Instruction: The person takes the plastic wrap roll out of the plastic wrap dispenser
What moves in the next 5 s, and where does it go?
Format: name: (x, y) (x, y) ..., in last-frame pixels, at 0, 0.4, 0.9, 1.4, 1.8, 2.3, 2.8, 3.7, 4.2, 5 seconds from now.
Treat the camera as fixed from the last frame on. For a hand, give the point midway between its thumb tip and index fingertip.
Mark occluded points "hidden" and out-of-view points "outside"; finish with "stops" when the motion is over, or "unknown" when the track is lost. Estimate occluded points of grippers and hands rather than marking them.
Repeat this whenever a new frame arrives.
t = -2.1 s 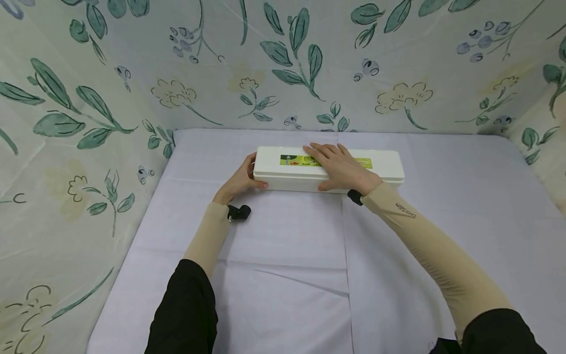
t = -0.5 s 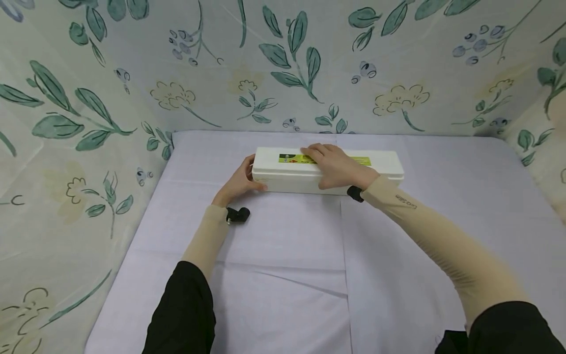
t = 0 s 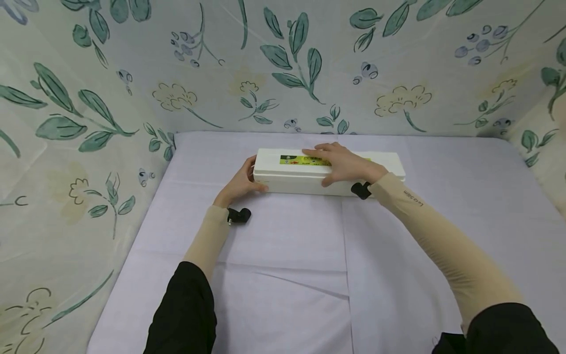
white dispenser lid with green label: (329, 164) (329, 164) (331, 158) (343, 157) (354, 157) (364, 158) (380, 160) (401, 163) (414, 164) (436, 168)
right hand: (317, 167) (317, 167) (319, 162) (331, 161) (341, 161) (351, 162) (366, 164) (385, 165) (398, 166) (418, 168)

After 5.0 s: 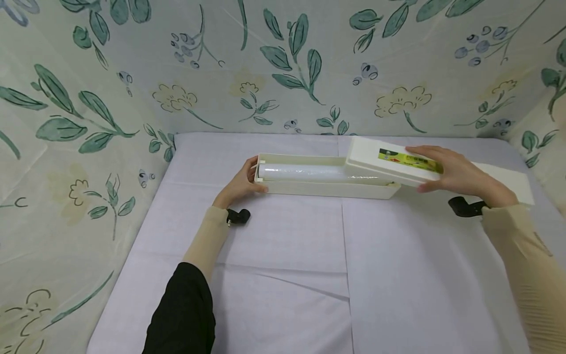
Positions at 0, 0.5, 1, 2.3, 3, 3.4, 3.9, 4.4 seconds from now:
white dispenser lid with green label: (436, 169) (449, 172) (464, 177) (488, 184) (500, 192) (500, 198) (494, 203) (488, 206)
right hand: (418, 169) (431, 171) (444, 174) (469, 179) (480, 184) (479, 189) (473, 193) (469, 197)

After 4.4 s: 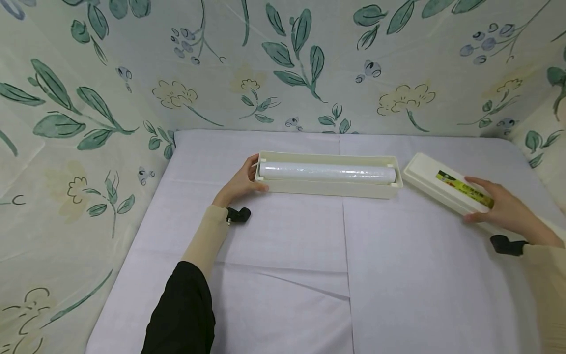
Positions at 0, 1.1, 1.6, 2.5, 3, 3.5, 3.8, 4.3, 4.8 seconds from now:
right hand: (472, 197) (466, 201) (469, 191) (438, 162) (406, 155) (389, 154) (380, 155) (364, 156) (346, 162)

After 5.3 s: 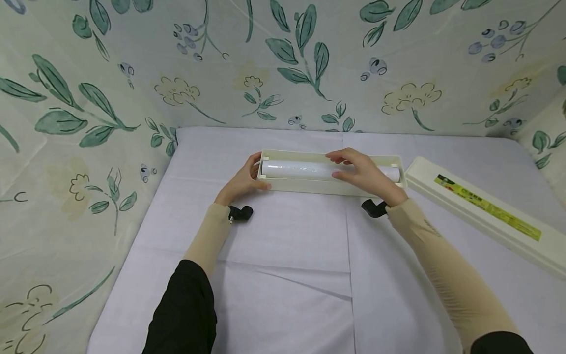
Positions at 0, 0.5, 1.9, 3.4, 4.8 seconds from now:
plastic wrap roll: (331, 171) (331, 171) (330, 171) (331, 171) (346, 156)
right hand: (335, 166) (326, 166) (318, 170) (319, 169) (333, 155)

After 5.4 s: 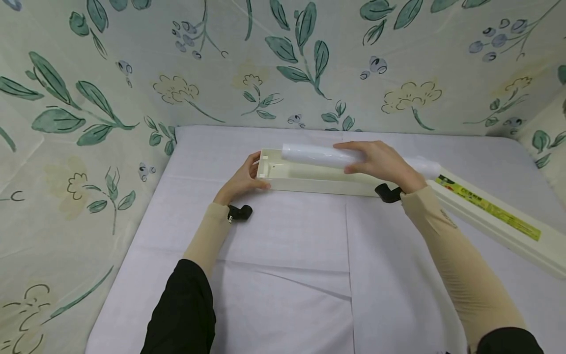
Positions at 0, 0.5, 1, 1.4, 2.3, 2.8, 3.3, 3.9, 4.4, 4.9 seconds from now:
plastic wrap roll: (359, 160) (373, 162) (386, 165) (396, 168) (424, 175) (436, 180) (453, 187) (473, 196) (483, 202) (495, 211)
right hand: (345, 159) (357, 161) (370, 162) (379, 164) (405, 168) (416, 172) (432, 177) (451, 185) (460, 188) (471, 196)

